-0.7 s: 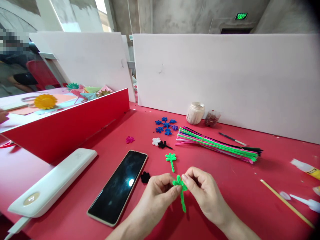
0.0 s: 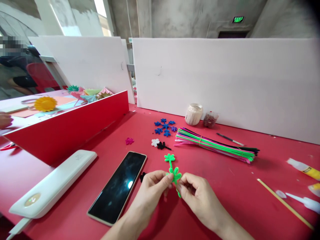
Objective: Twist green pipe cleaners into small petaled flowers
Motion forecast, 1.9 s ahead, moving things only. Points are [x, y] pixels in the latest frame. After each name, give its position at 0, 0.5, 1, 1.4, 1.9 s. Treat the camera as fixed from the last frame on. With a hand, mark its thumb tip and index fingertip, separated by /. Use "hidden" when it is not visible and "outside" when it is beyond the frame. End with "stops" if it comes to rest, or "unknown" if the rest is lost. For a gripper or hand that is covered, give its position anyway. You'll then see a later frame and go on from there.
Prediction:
green pipe cleaner flower: [175, 177] [176, 177] [178, 180] [179, 178] [181, 173]
right hand: [178, 185]/[182, 195] [180, 187]/[183, 197] [179, 184]/[178, 192] [179, 182]/[176, 189] [183, 177]/[181, 182]

